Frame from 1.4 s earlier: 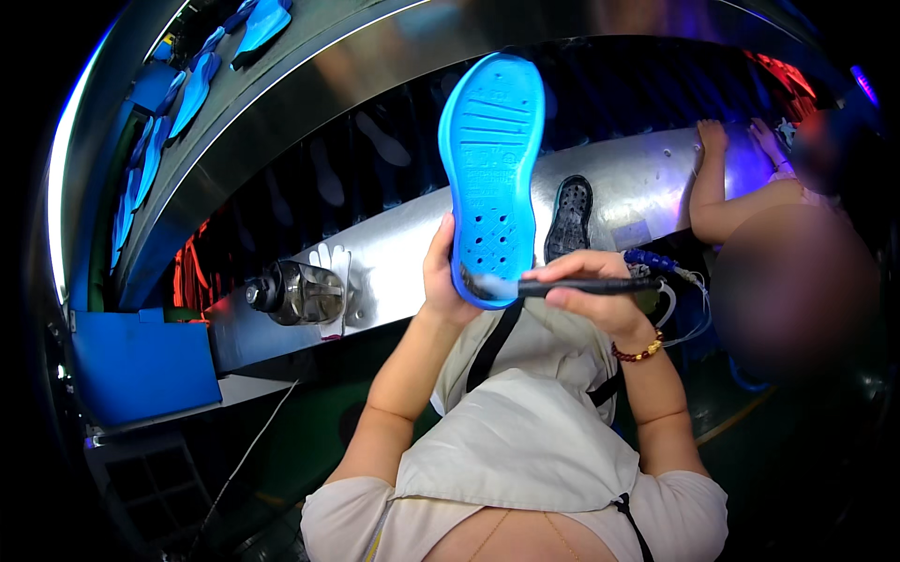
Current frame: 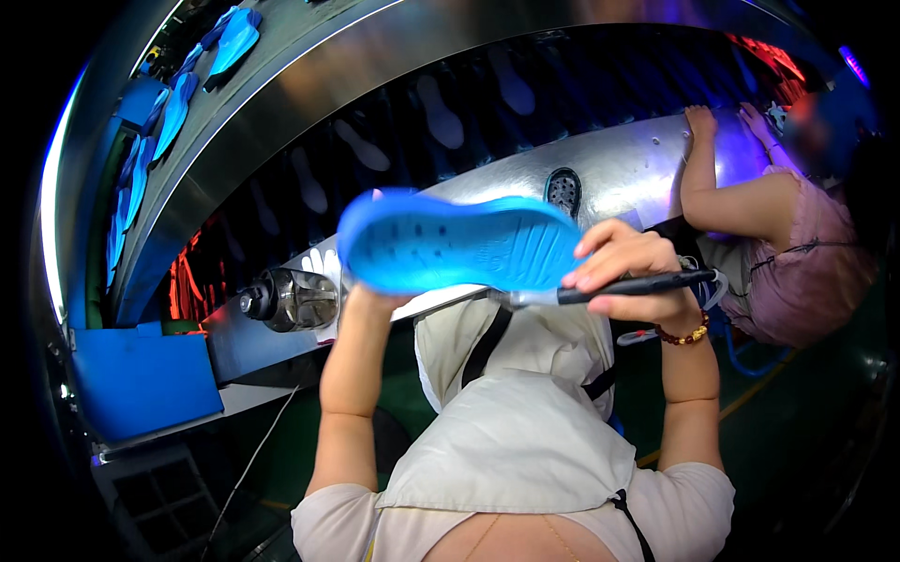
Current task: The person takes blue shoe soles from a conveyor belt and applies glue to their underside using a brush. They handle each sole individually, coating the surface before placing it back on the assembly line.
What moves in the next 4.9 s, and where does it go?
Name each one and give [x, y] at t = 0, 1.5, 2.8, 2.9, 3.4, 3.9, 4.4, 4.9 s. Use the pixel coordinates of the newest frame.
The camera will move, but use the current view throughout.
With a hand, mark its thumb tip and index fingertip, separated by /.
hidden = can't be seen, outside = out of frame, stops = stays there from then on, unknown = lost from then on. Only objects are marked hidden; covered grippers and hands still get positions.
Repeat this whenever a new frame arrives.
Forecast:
blue shoe sole: [461, 246] [488, 171] [552, 232] [559, 240] [525, 252] [539, 211] [520, 202] [503, 200]
black-handled glue brush: [598, 292] [550, 275] [606, 314] [597, 299] [624, 302] [572, 252] [581, 201] [540, 238]
left hand: [370, 202]/[441, 208] [420, 198]/[486, 171] [500, 195]/[528, 213] [513, 206]/[533, 226] [492, 219]/[506, 237] [491, 199]/[522, 208] [477, 196]/[518, 197] [484, 198]/[506, 198]
right hand: [592, 308]/[583, 290] [553, 278]/[547, 261] [580, 327]/[566, 312] [583, 323]/[568, 310] [610, 307]/[598, 299] [570, 257]/[555, 247] [578, 196]/[573, 187] [527, 246]/[530, 217]

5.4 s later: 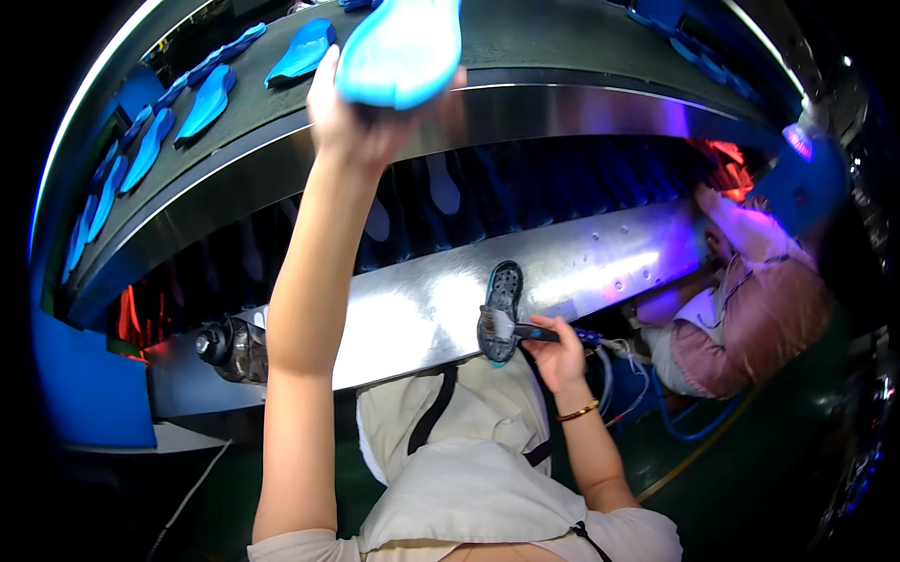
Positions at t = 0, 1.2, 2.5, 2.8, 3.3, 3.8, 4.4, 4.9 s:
blue shoe sole: [405, 42] [374, 20] stops
black-handled glue brush: [530, 332] [515, 329] [542, 307] [532, 309] [538, 305] [544, 300] stops
left hand: [336, 60]/[404, 42] [393, 314]/[379, 295] [396, 310]/[383, 291] [394, 311]/[381, 292] [390, 309]/[379, 291] [414, 372]/[410, 354] [395, 309]/[384, 291] [399, 305]/[387, 285]
right hand: [560, 319]/[535, 319] [535, 325]/[514, 322] [562, 313]/[534, 310] [551, 312]/[523, 311] [576, 248]/[567, 242] outside outside [624, 542]/[552, 542]

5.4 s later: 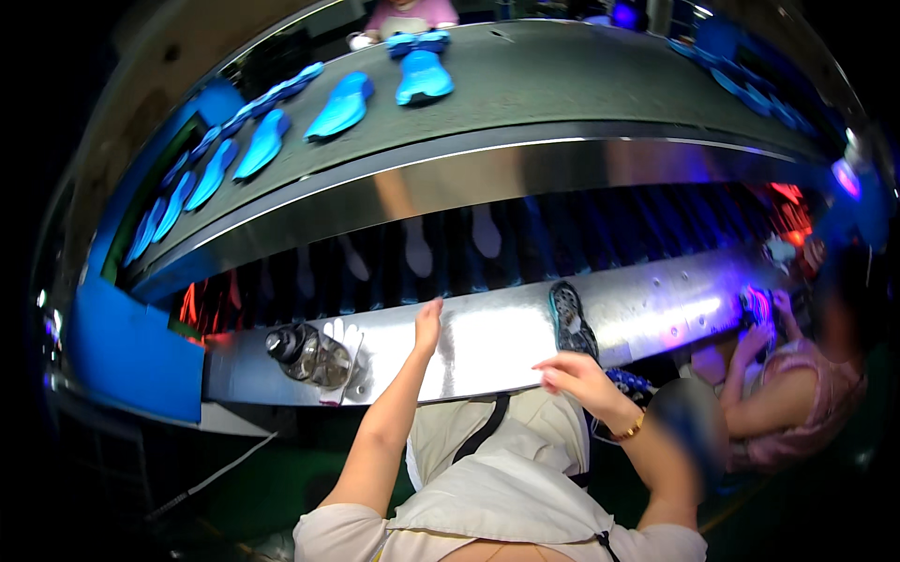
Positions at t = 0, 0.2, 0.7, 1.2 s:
left hand: [437, 300]/[444, 297] [397, 233]/[419, 219] [391, 195]/[401, 175] [367, 194]/[377, 179]
right hand: [547, 379]/[535, 374] [599, 426]/[595, 431] [612, 528]/[614, 530] [568, 535]/[550, 542]

